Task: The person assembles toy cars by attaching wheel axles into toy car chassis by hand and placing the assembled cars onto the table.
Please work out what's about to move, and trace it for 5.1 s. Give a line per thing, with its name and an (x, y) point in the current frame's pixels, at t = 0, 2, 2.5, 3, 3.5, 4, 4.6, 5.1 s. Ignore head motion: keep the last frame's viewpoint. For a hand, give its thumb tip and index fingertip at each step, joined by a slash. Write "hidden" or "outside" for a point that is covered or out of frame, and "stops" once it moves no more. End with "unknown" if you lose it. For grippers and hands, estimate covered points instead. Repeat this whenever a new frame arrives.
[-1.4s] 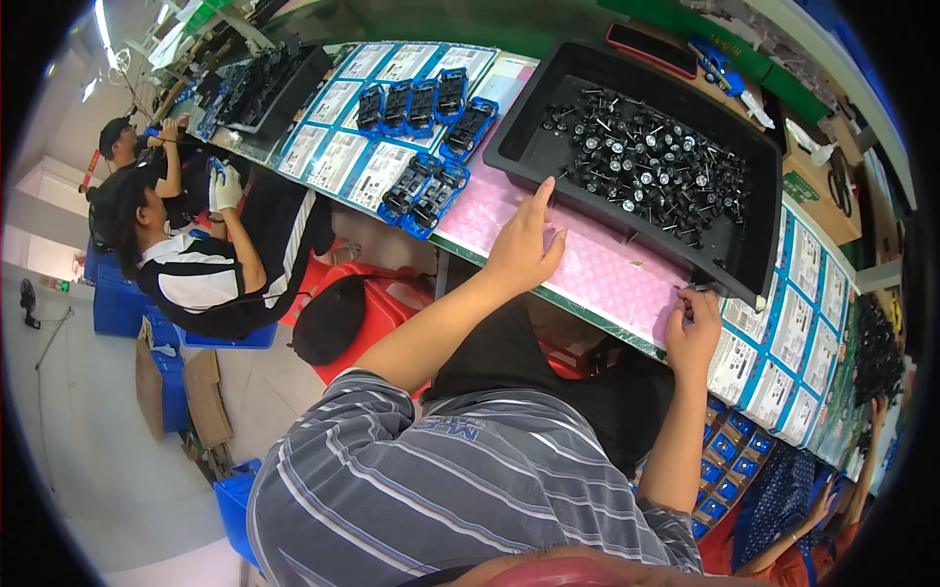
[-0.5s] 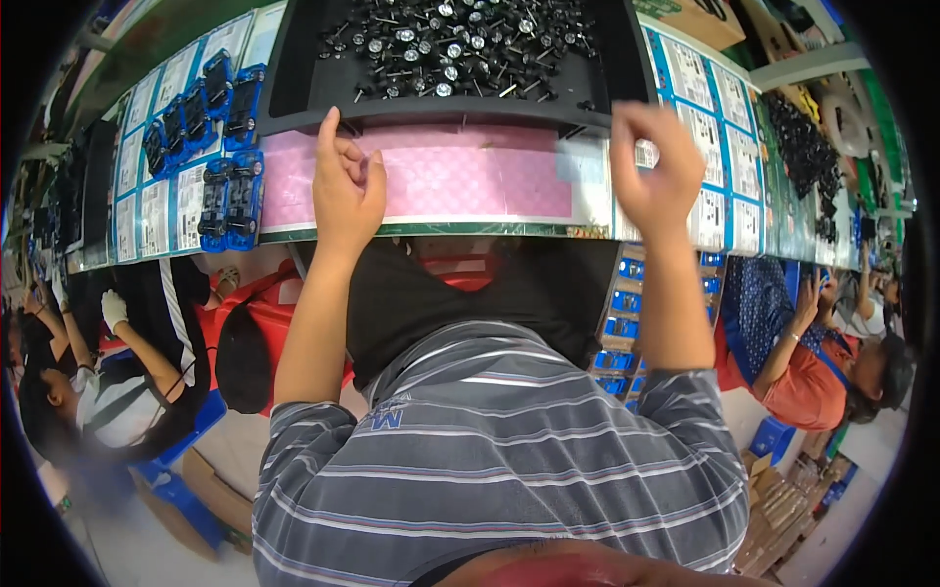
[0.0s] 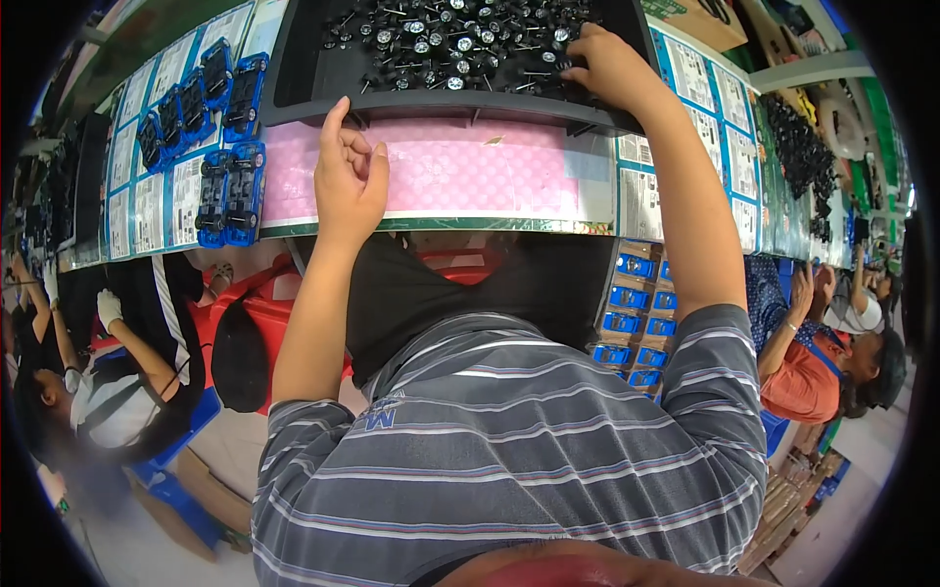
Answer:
blue toy car chassis: hidden (768, 191) (764, 189) (734, 188) (494, 191) (448, 199) (465, 191) (472, 208)
wheel axle with black wheels: (566, 62) (786, 201) (776, 199) (744, 208) (528, 203) (489, 204) (503, 199) (510, 221)
wheel axle with black wheels: hidden hidden hidden hidden hidden hidden (574, 98) (446, 197)
left hand: (382, 150)/(347, 103) (351, 146)/(302, 105) (352, 145)/(297, 106) (488, 206)/(478, 170) (502, 198)/(511, 189) (462, 203)/(473, 187) (483, 197)/(488, 189) (496, 226)/(498, 209)
right hand: (571, 68)/(573, 54) (781, 204)/(788, 187) (772, 205)/(780, 188) (730, 215)/(751, 200) (607, 145)/(620, 117) (589, 70)/(600, 67) (572, 92)/(584, 79) (491, 251)/(504, 177)

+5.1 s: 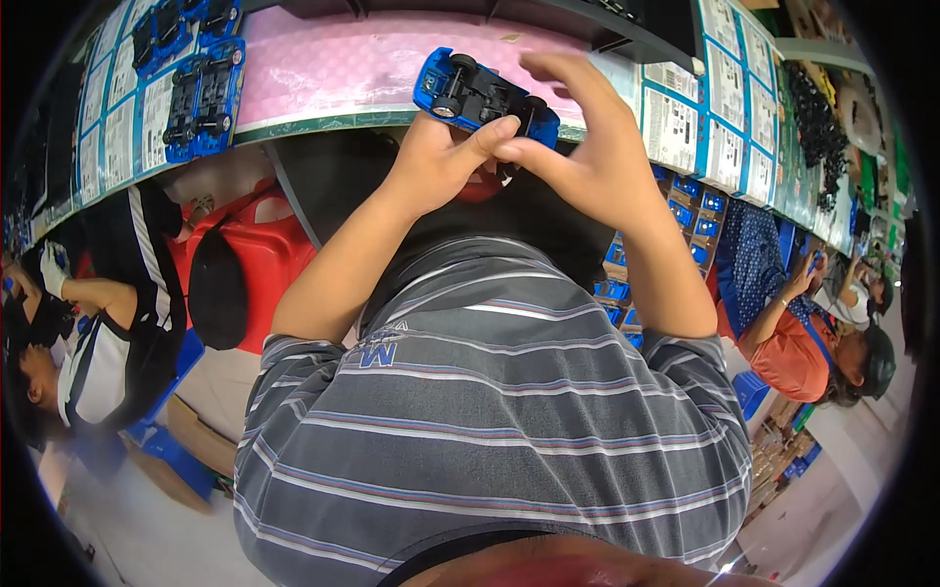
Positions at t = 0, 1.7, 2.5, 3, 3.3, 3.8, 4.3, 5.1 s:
blue toy car chassis: (485, 98) (155, 123) (168, 114) (168, 114) (168, 114) hidden hidden hidden
wheel axle with black wheels: hidden (648, 8) (735, 77) (678, 82) (680, 80) (676, 82) (678, 82) (693, 90)
left hand: (510, 123)/(511, 108) (142, 121)/(141, 125) (341, 66)/(336, 52) (394, 35)/(377, 41) (403, 33)/(384, 39) (399, 34)/(380, 38) (403, 33)/(382, 38) (410, 37)/(391, 38)
right hand: (505, 147)/(527, 64) (651, 17)/(658, 14) (720, 76)/(740, 78) (669, 81)/(695, 78) (671, 82)/(697, 78) (668, 84)/(693, 79) (670, 85)/(695, 78) (681, 91)/(707, 84)

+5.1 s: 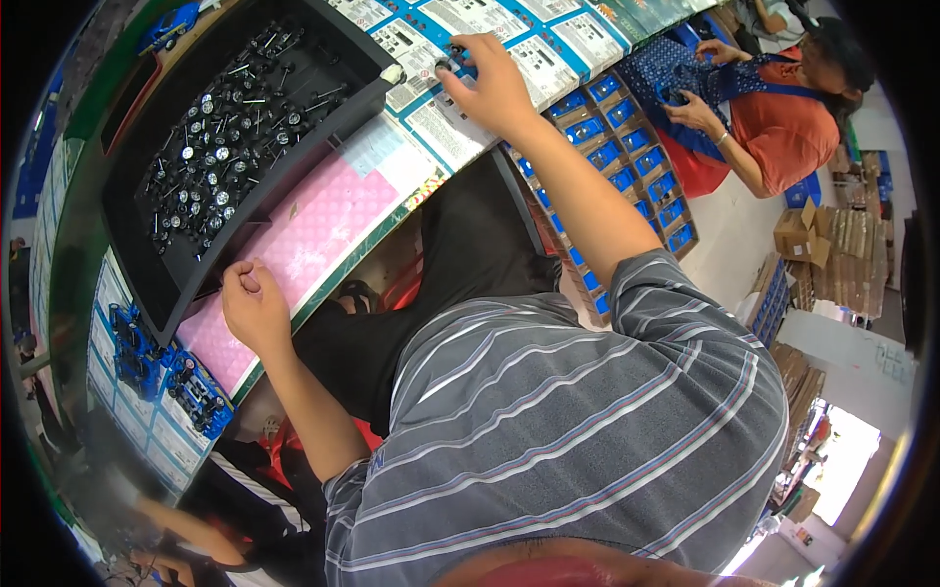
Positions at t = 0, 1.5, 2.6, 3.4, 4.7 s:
blue toy car chassis: hidden (570, 2) (299, 255) (299, 257) (299, 277)
wheel axle with black wheels: (452, 62) (593, 7) (330, 251) (324, 257) (323, 280)
wheel axle with black wheels: hidden hidden hidden (292, 182) (267, 291)
left hand: (261, 261)/(254, 270) (256, 259)/(251, 271) (288, 270)/(289, 254) (293, 264)/(294, 252) (305, 287)/(299, 274)
right hand: (446, 76)/(456, 43) (586, 15)/outside (299, 113)/(283, 64) (284, 161)/(278, 161) (342, 301)/(308, 256)

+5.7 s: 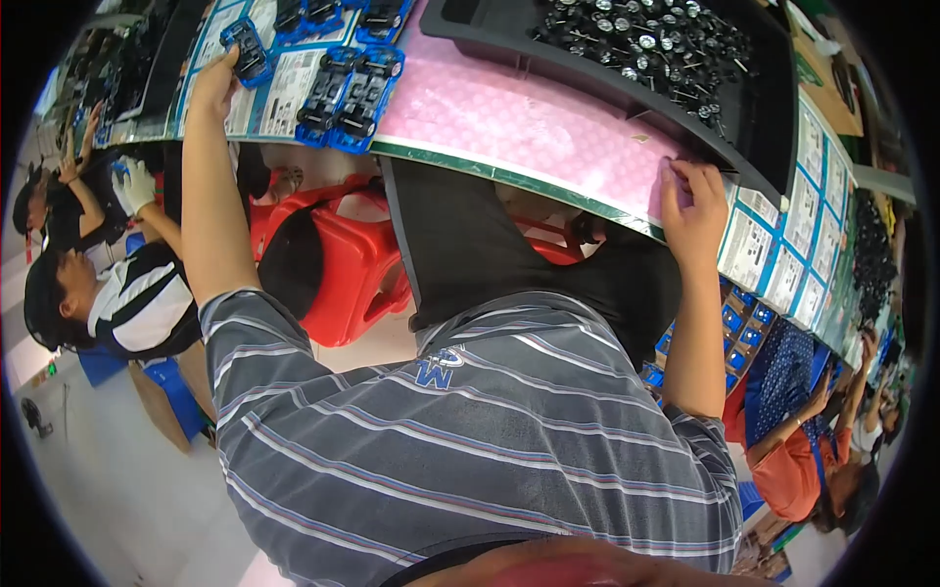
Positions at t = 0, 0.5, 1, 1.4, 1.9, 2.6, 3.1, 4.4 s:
blue toy car chassis: (247, 51) (275, 6) stops
wheel axle with black wheels: hidden hidden hidden (734, 100) (831, 216) (781, 255) hidden (795, 302)
left hand: (241, 42)/(250, 49) (269, 2)/outside (473, 79)/(452, 49) (493, 92)/(485, 81) (483, 92)/(477, 80) (476, 86)/(463, 72) (473, 85)/(455, 73) (476, 83)/(455, 70)
right hand: (674, 175)/(679, 166) (671, 181)/(675, 173) (702, 102)/(714, 79) (726, 108)/(733, 92) (817, 197)/(830, 207) (773, 255)/(788, 255) (843, 277)/(847, 287) (789, 294)/(802, 295)

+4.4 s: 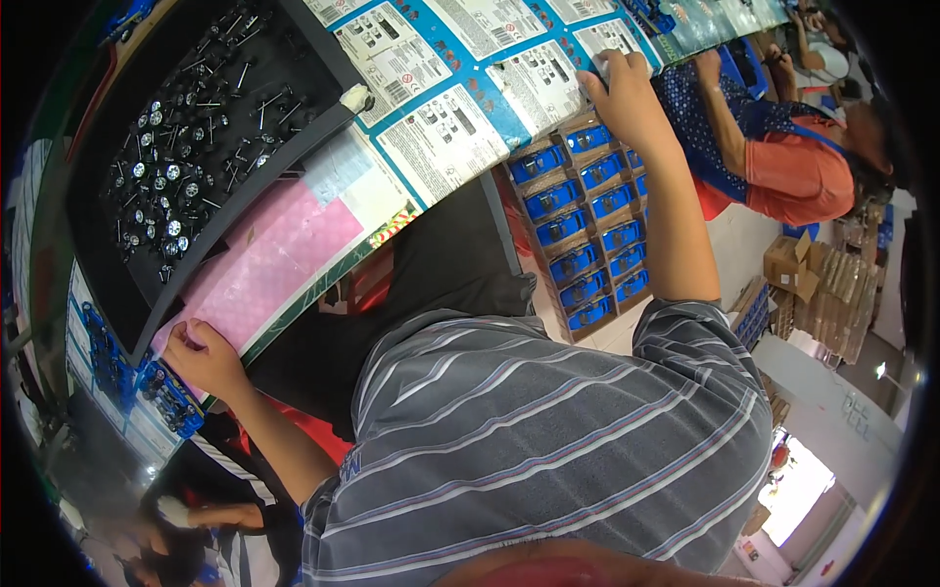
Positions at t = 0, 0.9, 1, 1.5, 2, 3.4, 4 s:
blue toy car chassis: (649, 15) (640, 3) (645, 2) (647, 5) (648, 8) (495, 91) (256, 362)
wheel axle with black wheels: (604, 69) (667, 6) (675, 6) (667, 10) (665, 14) (537, 102) (295, 336)
left hand: (194, 318)/(184, 321) (193, 324)/(184, 328) (192, 322)/(184, 327) (192, 323)/(184, 326) (192, 321)/(184, 326) (321, 293)/(306, 270) (278, 354)/(271, 326)
right hand: (586, 73)/(604, 52) (667, 17)/outside (671, 17)/outside (666, 18)/outside (658, 20)/outside (518, 135)/(546, 73) (319, 363)/(280, 308)

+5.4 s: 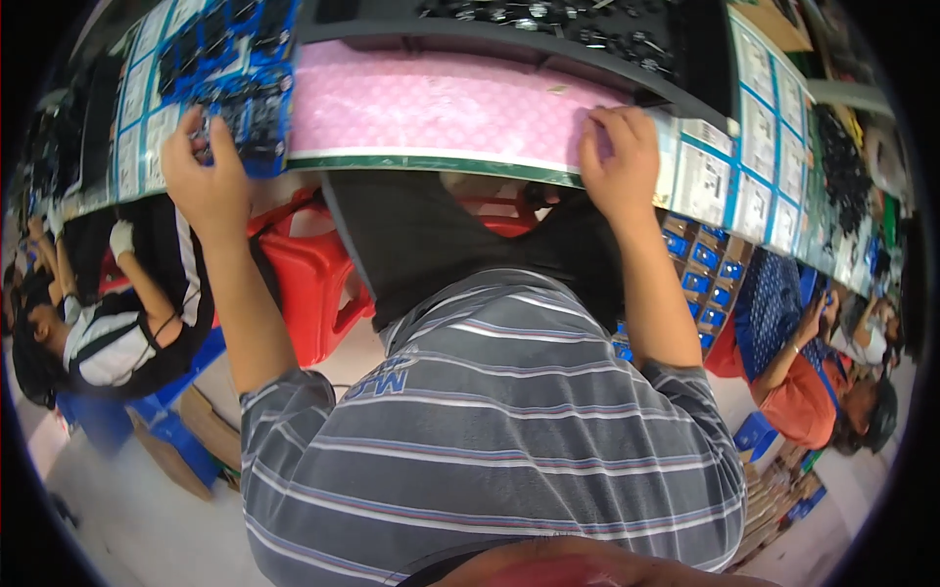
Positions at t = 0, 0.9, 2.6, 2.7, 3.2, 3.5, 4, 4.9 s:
black plastic tray: (529, 26) (529, 26) (588, 0) (590, 0) (578, 11) (565, 6) outside outside
left hand: (221, 120)/(203, 109) (436, 92)/(430, 81) (685, 54)/outside (680, 51)/(682, 6) (427, 24)/outside (478, 30)/(509, 10) outside (502, 127)/(507, 120)
right hand: (593, 129)/(597, 116) (601, 17)/outside (733, 89)/(721, 78) (729, 89)/(717, 79) (731, 92)/(717, 80) (726, 89)/(711, 75) (703, 75)/(698, 64) (801, 222)/(814, 206)

